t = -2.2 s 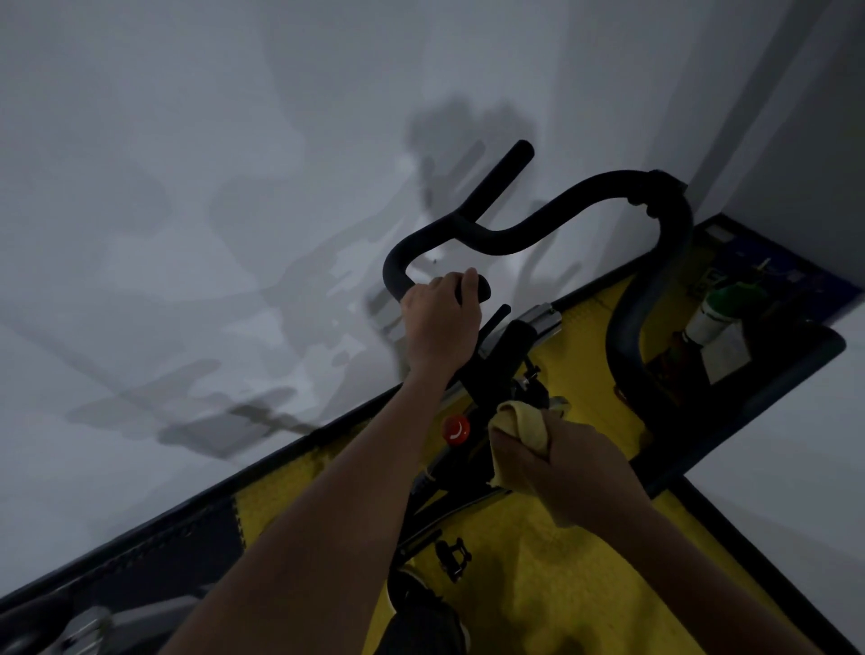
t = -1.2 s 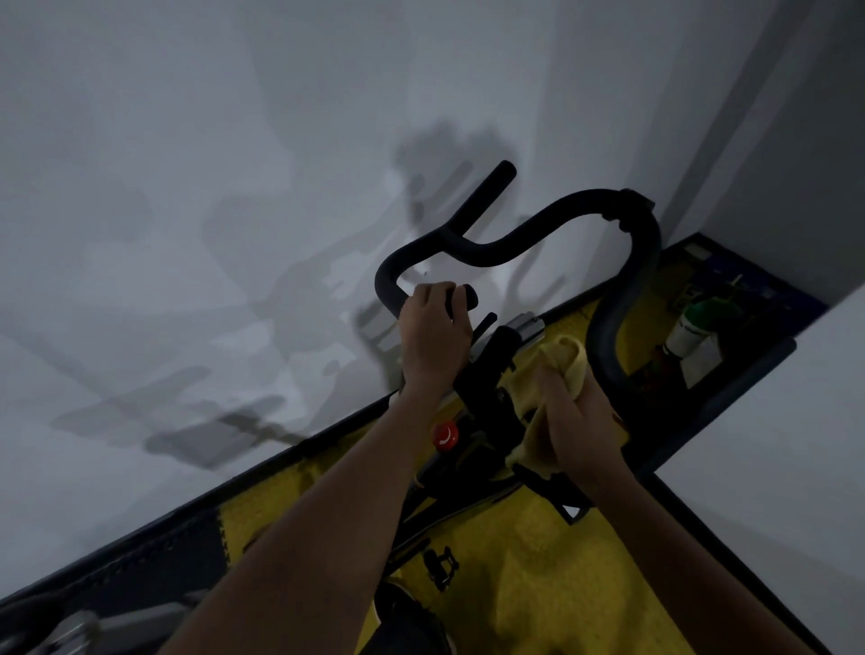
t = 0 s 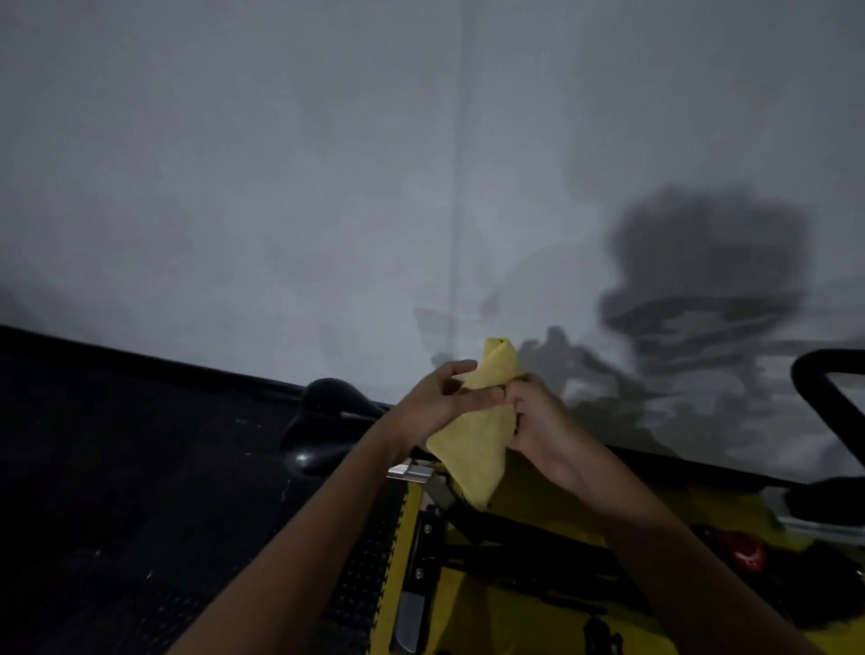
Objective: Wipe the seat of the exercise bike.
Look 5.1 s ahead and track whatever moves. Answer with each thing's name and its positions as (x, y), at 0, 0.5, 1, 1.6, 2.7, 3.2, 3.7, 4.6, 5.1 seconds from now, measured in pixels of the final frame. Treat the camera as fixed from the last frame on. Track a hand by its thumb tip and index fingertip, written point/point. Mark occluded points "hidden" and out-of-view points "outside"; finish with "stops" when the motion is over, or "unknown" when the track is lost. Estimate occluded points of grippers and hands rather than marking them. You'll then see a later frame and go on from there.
yellow cleaning cloth: (478, 427) (408, 406) (357, 435) (340, 426) (323, 427) (308, 420) (312, 424) (324, 429) (314, 418)
left hand: (502, 389)/(483, 367) (401, 373)/(387, 383) (350, 392)/(323, 385) (313, 390)/(313, 387) (307, 412)/(277, 422) (274, 411)/(292, 433) (277, 414)/(294, 436) (329, 409)/(298, 412) (306, 373)/(303, 403)
right hand: (498, 399)/(491, 385) (410, 374)/(422, 370) (375, 392)/(386, 380) (369, 407)/(372, 393) (382, 405)/(372, 401) (381, 404)/(371, 401) (386, 399)/(373, 397) (389, 407)/(398, 428) (388, 409)/(395, 430)

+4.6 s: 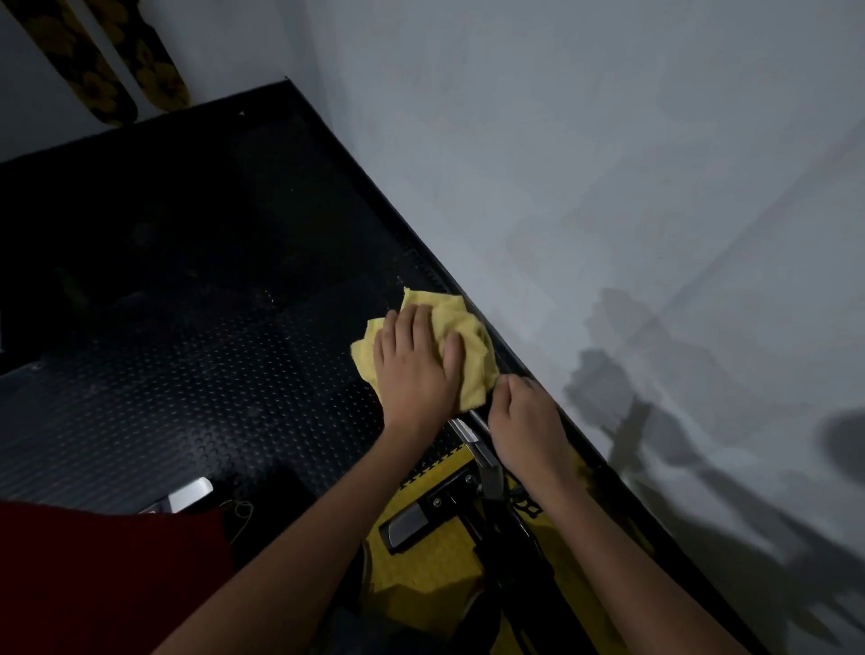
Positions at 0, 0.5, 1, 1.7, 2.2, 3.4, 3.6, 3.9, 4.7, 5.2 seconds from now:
yellow cleaning cloth: (432, 348) (433, 331) (442, 338) (436, 335) (436, 337) (443, 320) (441, 337) (443, 320) stops
left hand: (448, 335)/(423, 316) (456, 284)/(435, 310) (478, 311)/(451, 293) (464, 294)/(431, 306) (469, 317)/(432, 296) (483, 288)/(442, 305) (481, 317)/(435, 299) (476, 291)/(444, 307) (471, 286)/(441, 308) (483, 298)/(451, 308)

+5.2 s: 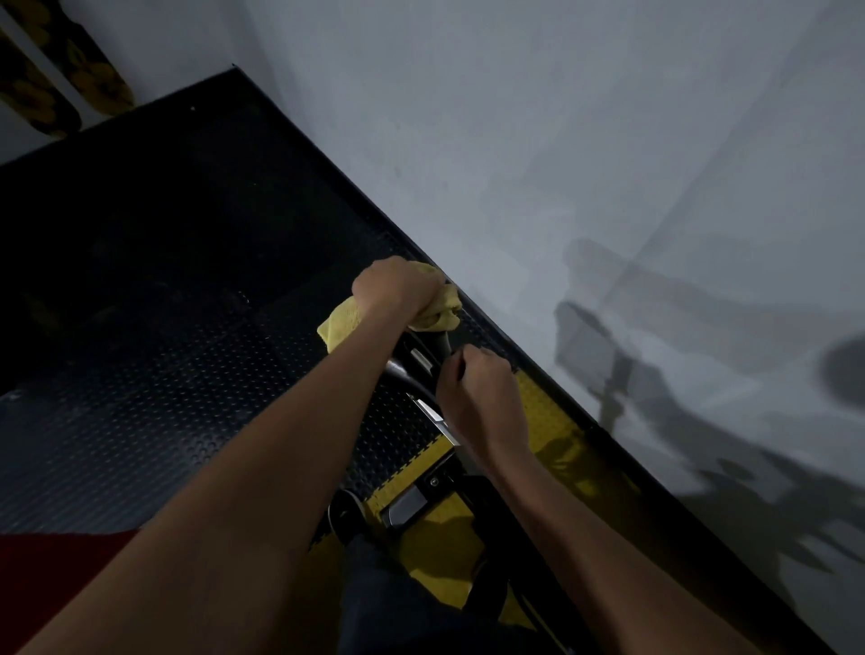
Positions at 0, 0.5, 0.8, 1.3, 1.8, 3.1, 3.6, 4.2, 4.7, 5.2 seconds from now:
yellow cleaning cloth: (401, 305) (404, 313) (405, 310) (400, 298) (397, 313) (394, 305) (390, 315) (383, 317) (380, 313) (384, 303)
left hand: (434, 274)/(404, 288) (444, 286)/(415, 274) (441, 284)/(418, 275) (425, 266)/(397, 285) (416, 278)/(381, 280) (416, 268)/(381, 288) (404, 292)/(370, 285) (375, 302)/(368, 296) (363, 302)/(356, 311) (371, 270)/(356, 307)

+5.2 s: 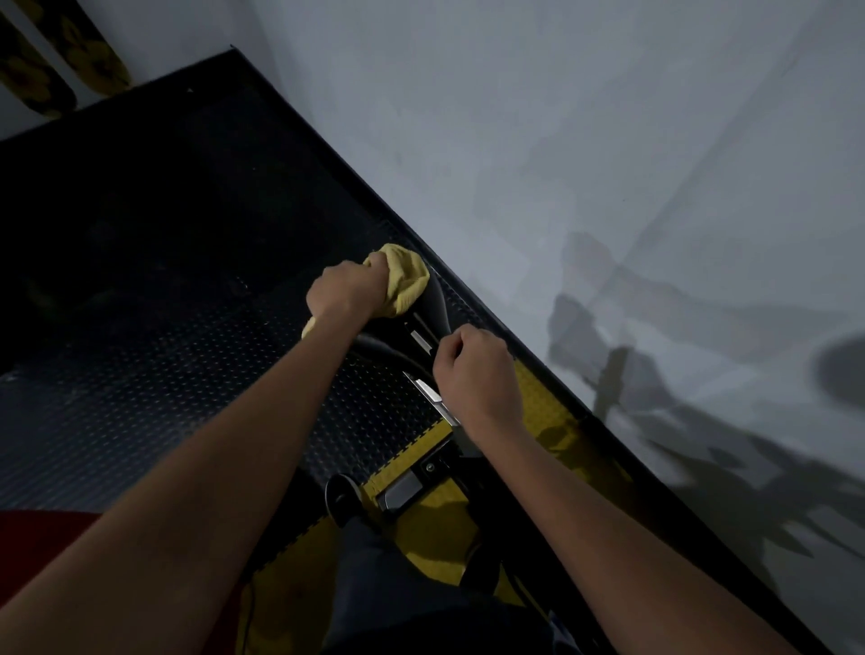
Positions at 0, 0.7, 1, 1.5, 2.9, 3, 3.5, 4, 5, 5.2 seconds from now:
yellow cleaning cloth: (385, 284) (399, 290) (398, 296) (397, 303) (413, 298) (420, 304) (416, 316) (419, 327) (466, 360) (431, 339)
left hand: (373, 251)/(357, 288) (434, 267)/(402, 255) (428, 271)/(397, 255) (427, 296)/(396, 262) (451, 295)/(434, 301) (462, 306)/(436, 318) (454, 328)/(460, 327) (422, 254)/(425, 254) (426, 252)/(423, 270) (425, 250)/(423, 271)
right hand: (456, 334)/(453, 363) (455, 335)/(454, 362) (456, 334)/(457, 363) (458, 335)/(457, 363) (497, 337)/(482, 367) (503, 346)/(490, 370) (485, 340)/(492, 331) (406, 329)/(436, 320) (444, 319)/(470, 333) (411, 320)/(446, 325)

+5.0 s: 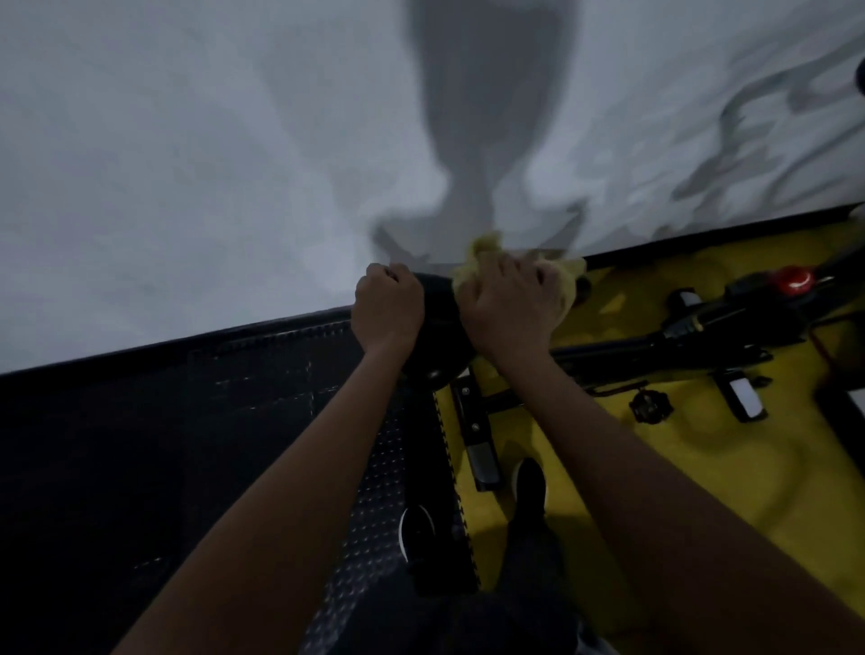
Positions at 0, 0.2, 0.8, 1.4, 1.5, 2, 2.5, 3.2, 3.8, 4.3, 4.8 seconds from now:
yellow cleaning cloth: (516, 281) (485, 298) (553, 287) (490, 304) (475, 304) (474, 307) (466, 308) (506, 302) (533, 294) (515, 299) (493, 303)
right hand: (473, 278)/(487, 270) (462, 304)/(472, 283) (521, 263)/(540, 279) (473, 272)/(482, 289) (445, 296)/(453, 297) (430, 274)/(444, 286) (429, 293)/(436, 284) (480, 289)/(489, 287) (509, 268)/(521, 282) (493, 279)/(504, 288) (478, 288)/(485, 286)

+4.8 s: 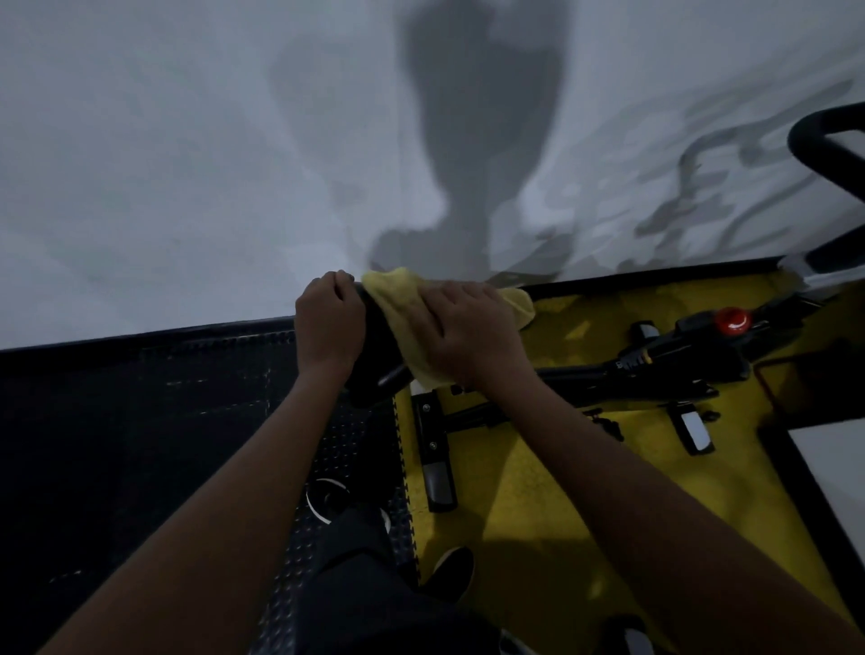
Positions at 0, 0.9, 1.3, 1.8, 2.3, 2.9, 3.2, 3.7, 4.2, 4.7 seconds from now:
yellow cleaning cloth: (435, 321) (412, 322) (449, 322) (463, 319) (477, 322) (411, 321) (456, 314) (466, 313) (448, 313) (439, 313)
right hand: (418, 306)/(430, 303) (383, 290)/(401, 299) (422, 271)/(441, 309) (440, 279)/(454, 312) (443, 273)/(465, 295) (381, 276)/(392, 288) (437, 295)/(449, 304) (442, 285)/(459, 304) (436, 311)/(441, 309) (428, 325)/(422, 300)

